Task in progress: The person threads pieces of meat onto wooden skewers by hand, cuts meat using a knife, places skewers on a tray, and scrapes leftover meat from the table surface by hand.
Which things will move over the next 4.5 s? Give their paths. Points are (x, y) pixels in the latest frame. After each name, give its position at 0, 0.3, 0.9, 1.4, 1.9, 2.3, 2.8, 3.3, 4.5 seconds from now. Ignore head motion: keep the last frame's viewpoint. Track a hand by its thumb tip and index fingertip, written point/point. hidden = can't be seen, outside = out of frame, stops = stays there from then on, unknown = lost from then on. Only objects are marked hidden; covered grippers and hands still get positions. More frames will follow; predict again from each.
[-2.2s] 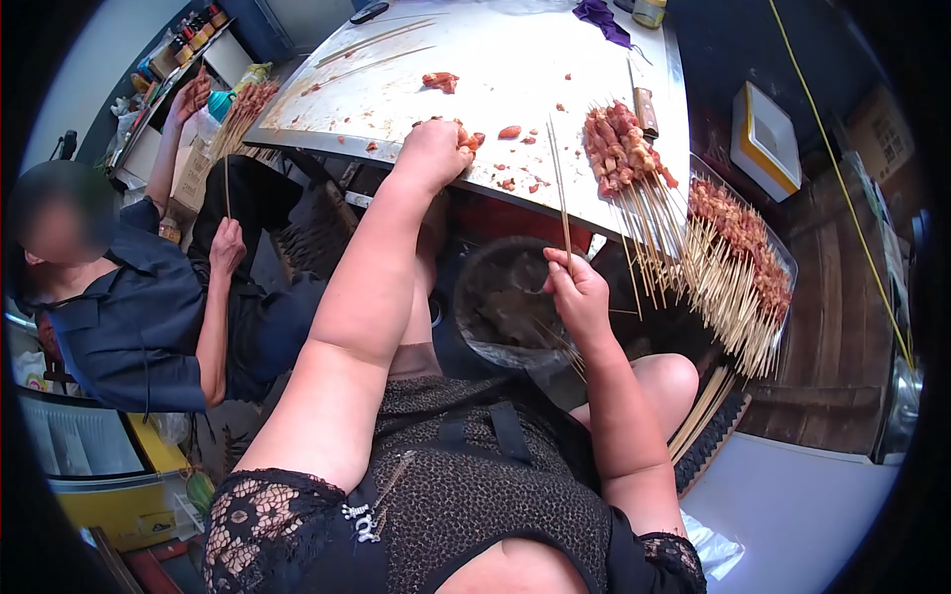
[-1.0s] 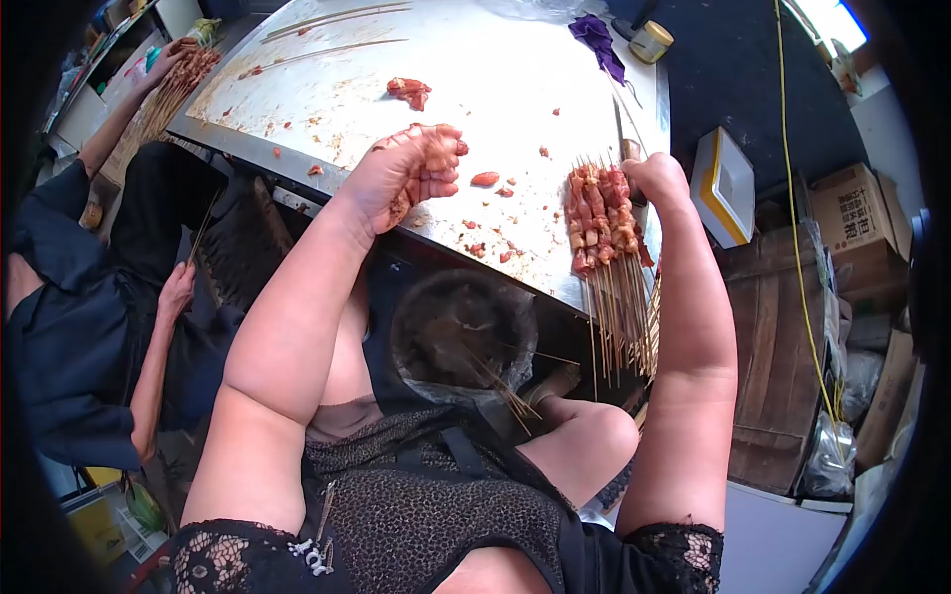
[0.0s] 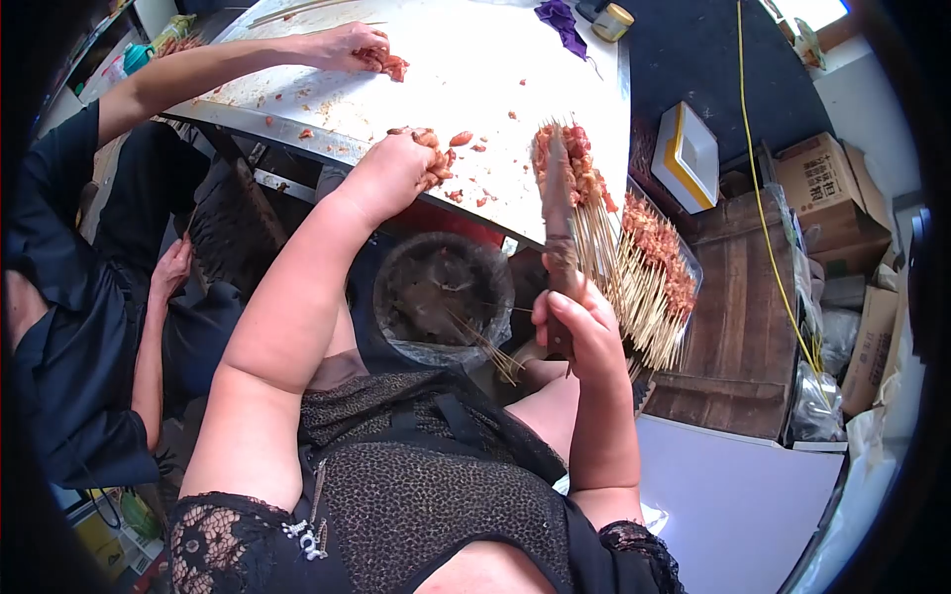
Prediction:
knife with wooden handle: (559, 230) (485, 199) (481, 190) (471, 173) (485, 185) (463, 193) (462, 177) (458, 175) (461, 168)
pair of wooden skewers: (576, 238) (518, 194) (480, 173) (452, 155) (499, 163) (460, 170) (450, 154) (438, 151) (477, 158)
handful of raw meat pieces: (432, 157) (428, 159) (436, 158) (420, 149) (402, 144) (403, 144) (408, 140) (407, 145) (436, 152)
left hand: (435, 177)/(444, 170) (430, 173)/(433, 169) (436, 175)/(439, 170) (413, 160)/(422, 157) (392, 144)/(404, 136) (407, 155)/(415, 152) (396, 151)/(400, 151) (412, 148)/(408, 144) (444, 166)/(442, 159)
right hand: (560, 294)/(548, 262) (511, 235)/(507, 207) (517, 239)/(513, 211) (501, 209)/(493, 182) (518, 237)/(513, 204) (498, 237)/(493, 208) (496, 218)/(485, 191) (480, 206)/(471, 185) (491, 208)/(483, 181)

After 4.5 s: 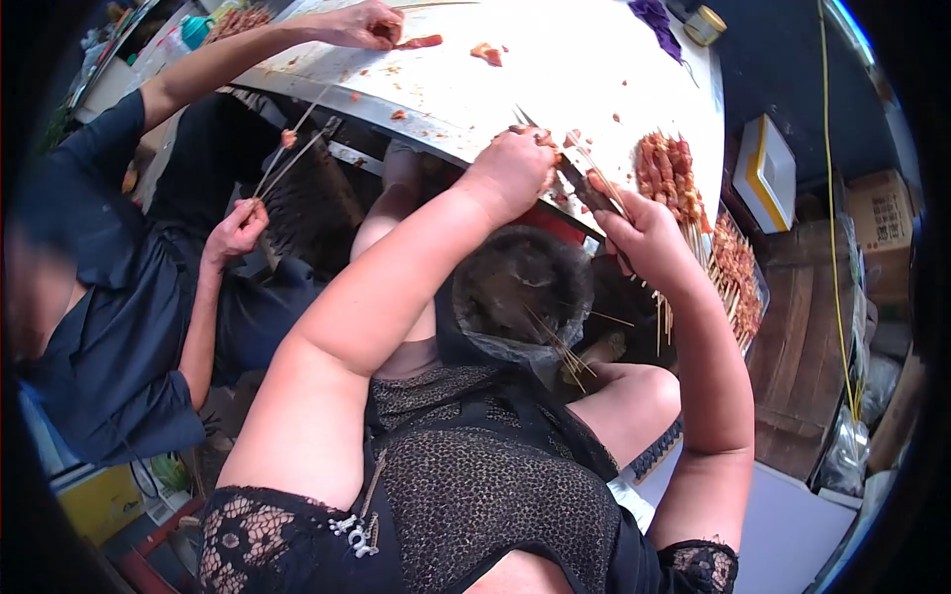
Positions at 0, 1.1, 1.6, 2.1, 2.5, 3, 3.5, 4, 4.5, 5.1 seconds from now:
knife with wooden handle: (574, 175) (641, 211) (610, 224) (605, 209) (681, 233) (718, 198) (690, 141) stops
pair of wooden skewers: (591, 168) (661, 181) (635, 206) (635, 190) (692, 232) (731, 164) (744, 114) (583, 206) (595, 211) (591, 215)
handful of raw meat pieces: (544, 151) (516, 128) (532, 129) (532, 135) (515, 122) (517, 117) (519, 131) (524, 134) (554, 165) (543, 166)
left hand: (551, 168)/(549, 160) (512, 143)/(527, 129) (538, 149)/(544, 133) (534, 164)/(532, 150) (526, 153)/(522, 130) (511, 124)/(518, 111) (530, 137)/(516, 133) (533, 115)/(539, 109) (565, 132)/(580, 135) (551, 127)/(568, 128)
right hand: (603, 223)/(593, 192) (662, 261)/(662, 225) (638, 271)/(635, 231) (628, 281)/(629, 241) (694, 300)/(695, 263) (717, 223)/(722, 209) (736, 145)/(726, 152) (598, 286)/(590, 277) (603, 284)/(601, 267) (605, 287)/(602, 272)

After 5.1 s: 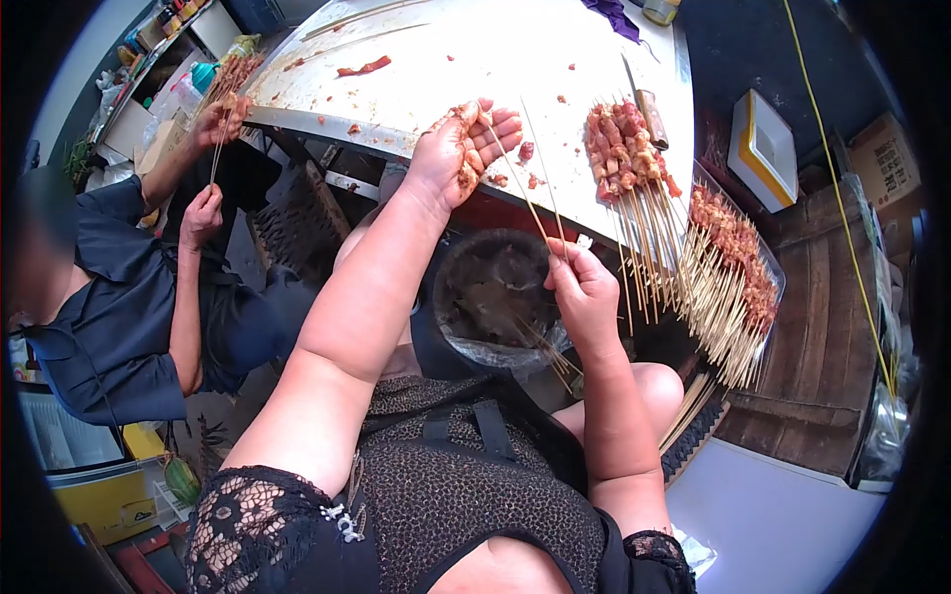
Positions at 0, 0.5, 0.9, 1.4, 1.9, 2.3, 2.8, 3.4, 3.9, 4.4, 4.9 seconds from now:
pair of wooden skewers: (526, 186) (525, 185) (521, 188) (516, 190) (510, 186) (504, 186) (514, 177) (505, 190) (491, 186) (488, 185) (513, 169)
handful of raw meat pieces: (470, 146) (468, 150) (463, 151) (459, 152) (463, 156) (462, 154) (467, 151) (454, 152) (454, 149) (452, 153) (491, 167)
left hand: (467, 107)/(489, 106) (474, 113)/(495, 115) (473, 117)/(494, 118) (470, 116)/(495, 119) (460, 115)/(491, 117) (454, 114)/(469, 124) (458, 112)/(504, 112) (444, 114)/(471, 117) (441, 116)/(459, 118) (442, 112)/(452, 116) (492, 137)/(510, 141)
right hand: (554, 260)/(550, 244) (555, 255)/(550, 241) (551, 254)/(546, 240) (536, 254)/(528, 242) (534, 254)/(528, 238) (525, 250)/(519, 233) (529, 241)/(526, 223) (529, 252)/(528, 236) (512, 248)/(510, 234) (507, 246)/(496, 231) (527, 228)/(522, 210)

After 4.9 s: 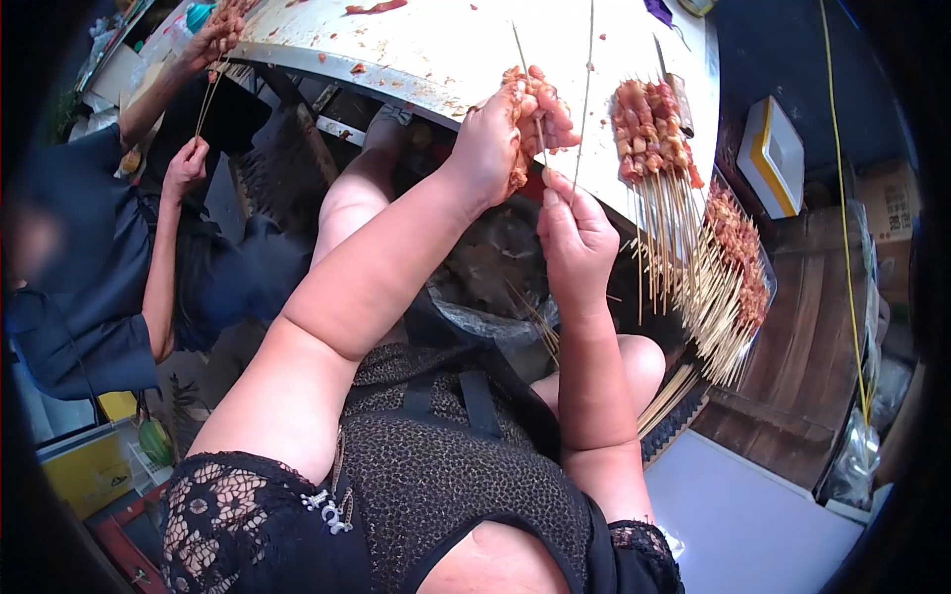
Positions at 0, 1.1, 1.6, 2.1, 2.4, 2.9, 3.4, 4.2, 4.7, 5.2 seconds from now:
pair of wooden skewers: (542, 131) (562, 151) (553, 156) (557, 157) (552, 155) (548, 153) (581, 147) (557, 145) (542, 146) (545, 146)
handful of raw meat pieces: (520, 125) (484, 80) (492, 94) (501, 99) (501, 106) (508, 114) (559, 125) (495, 87) (489, 88) (492, 100)
left hand: (525, 93)/(546, 100) (500, 43)/(511, 41) (504, 48)/(525, 56) (515, 64)/(533, 68) (519, 69)/(541, 75) (516, 73)/(541, 84) (576, 102)/(587, 119) (514, 54)/(530, 49) (501, 47)/(518, 49) (509, 60)/(528, 67)
right hand: (550, 197)/(546, 177) (569, 228)/(563, 207) (566, 232)/(561, 214) (578, 233)/(574, 216) (574, 230)/(570, 214) (561, 221)/(555, 202) (579, 204)/(573, 183) (571, 223)/(564, 203) (562, 226)/(556, 207) (568, 221)/(561, 204)

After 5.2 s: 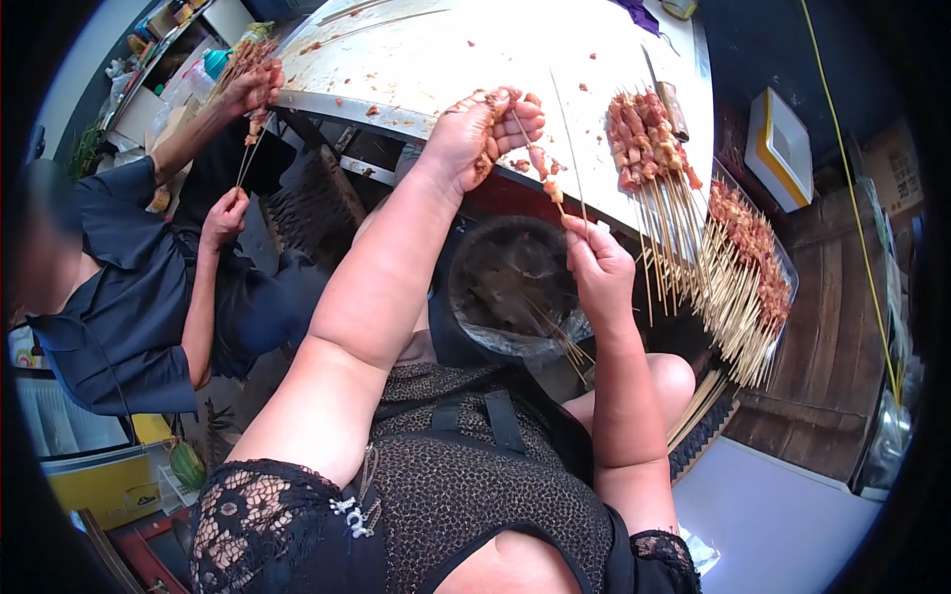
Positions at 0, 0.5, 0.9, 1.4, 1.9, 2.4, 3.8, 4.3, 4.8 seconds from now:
pair of wooden skewers: (544, 168) (554, 158) (586, 148) (567, 160) (537, 170) (536, 177) (525, 168) (530, 170) (540, 164)
handful of raw meat pieces: (490, 131) (520, 141) (540, 103) (500, 113) (487, 127) (488, 131) (493, 137) (510, 146) (546, 139)
left hand: (501, 93)/(519, 97) (532, 115)/(556, 120) (527, 106)/(540, 100) (507, 88)/(517, 87) (498, 93)/(511, 95) (492, 97)/(512, 101) (489, 109)/(499, 111) (505, 110)/(523, 111) (540, 89)/(564, 107)
right hand: (572, 235)/(565, 220) (572, 225)/(567, 209) (595, 223)/(590, 205) (586, 235)/(581, 218) (567, 240)/(561, 225) (567, 242)/(563, 227) (546, 233)/(538, 217) (547, 224)/(540, 208) (550, 249)/(541, 229)

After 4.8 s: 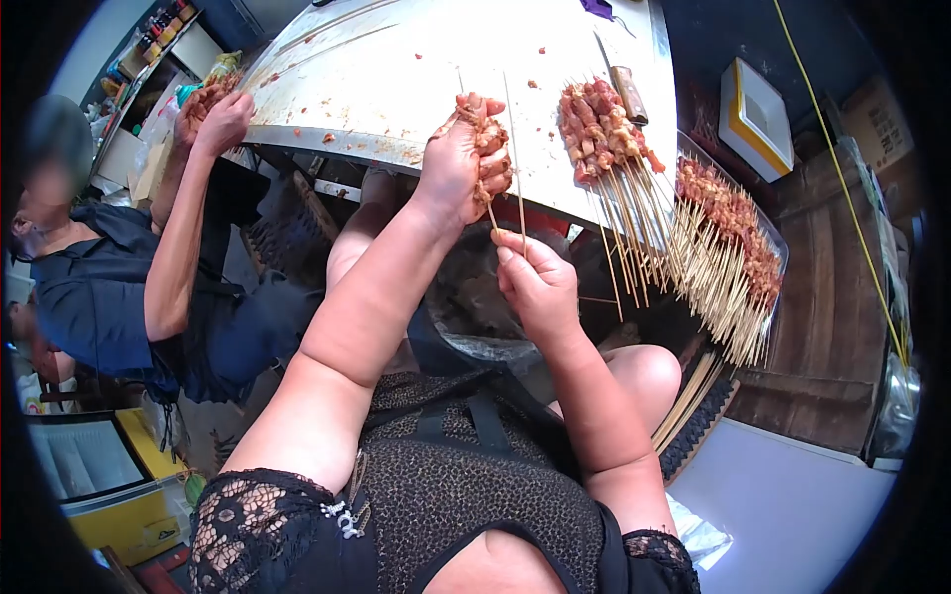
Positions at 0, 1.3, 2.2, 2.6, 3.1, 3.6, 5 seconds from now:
pair of wooden skewers: (484, 171) (560, 133) (487, 162) (488, 164) (489, 164) (492, 162) (533, 148)
handful of raw meat pieces: (484, 146) (506, 78) (426, 117) (422, 113) (437, 128) (429, 123) (469, 163)
left hand: (471, 96)/(500, 110) (507, 89)/(509, 83) (424, 86)/(432, 74) (415, 81)/(430, 77) (442, 96)/(445, 85) (415, 86)/(430, 82) (474, 171)/(474, 163)
right hand: (503, 254)/(493, 235) (563, 236)/(553, 216) (525, 255)/(517, 241) (525, 255)/(518, 240) (529, 252)/(522, 237) (532, 252)/(525, 237) (554, 242)/(549, 223)

